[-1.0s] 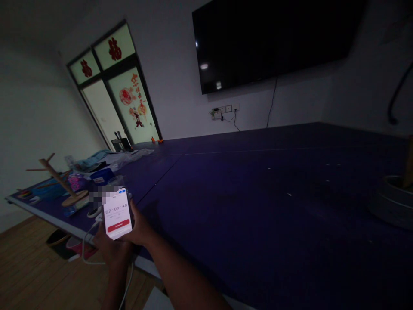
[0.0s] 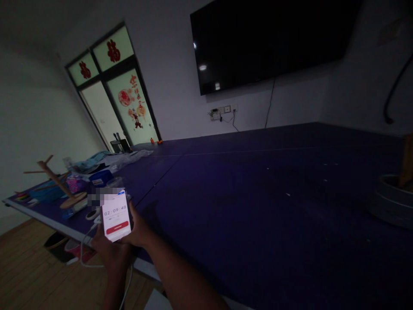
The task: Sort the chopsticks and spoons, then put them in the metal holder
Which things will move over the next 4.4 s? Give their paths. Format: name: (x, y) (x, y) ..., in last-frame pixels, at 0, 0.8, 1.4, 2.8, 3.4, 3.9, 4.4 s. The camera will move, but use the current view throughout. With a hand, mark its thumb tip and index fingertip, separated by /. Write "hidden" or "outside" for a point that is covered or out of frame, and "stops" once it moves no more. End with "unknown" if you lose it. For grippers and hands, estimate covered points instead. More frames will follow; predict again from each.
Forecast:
right hand: (110, 249)/(130, 201) (108, 249)/(129, 201) (108, 248)/(128, 200) (124, 225)/(129, 203) (119, 229)/(124, 204) (115, 234)/(112, 216) (117, 233)/(116, 209)

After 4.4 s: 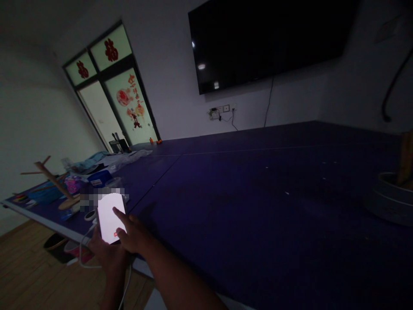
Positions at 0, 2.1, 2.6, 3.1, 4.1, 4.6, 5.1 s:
right hand: (116, 234)/(114, 209) (115, 234)/(114, 210) (116, 234)/(113, 210) (115, 234)/(113, 210) (114, 213)/(117, 194) (120, 213)/(125, 193) (124, 215)/(132, 193)

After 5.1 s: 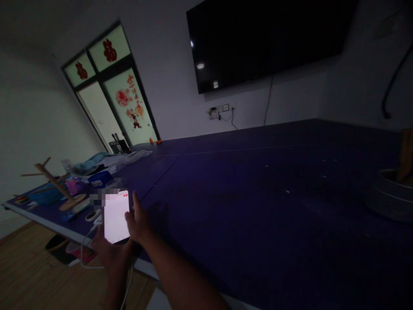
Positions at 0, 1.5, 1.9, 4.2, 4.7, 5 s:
right hand: (125, 216)/(133, 193) (128, 222)/(122, 209) (128, 222)/(120, 210) (118, 236)/(120, 208) (113, 239)/(123, 206) (110, 249)/(120, 206)

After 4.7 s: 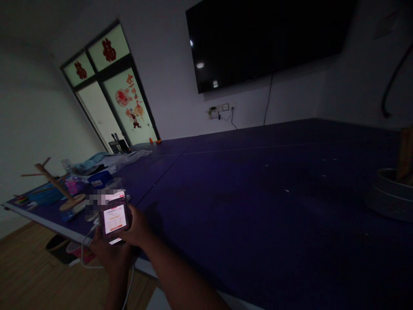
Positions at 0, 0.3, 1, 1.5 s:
right hand: (113, 238)/(123, 206) (110, 249)/(120, 205) (106, 251)/(121, 204) (106, 253)/(123, 203)

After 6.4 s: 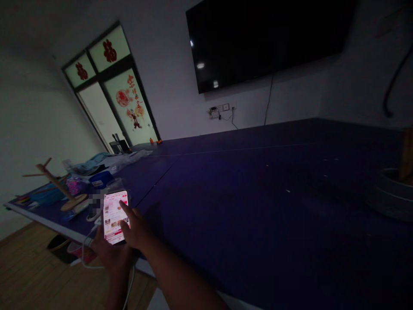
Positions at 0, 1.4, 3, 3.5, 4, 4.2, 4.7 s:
right hand: (120, 226)/(119, 203) (118, 237)/(120, 208) (115, 244)/(122, 206) (119, 236)/(122, 206) (114, 239)/(122, 206) (116, 239)/(123, 206) (119, 233)/(125, 203)

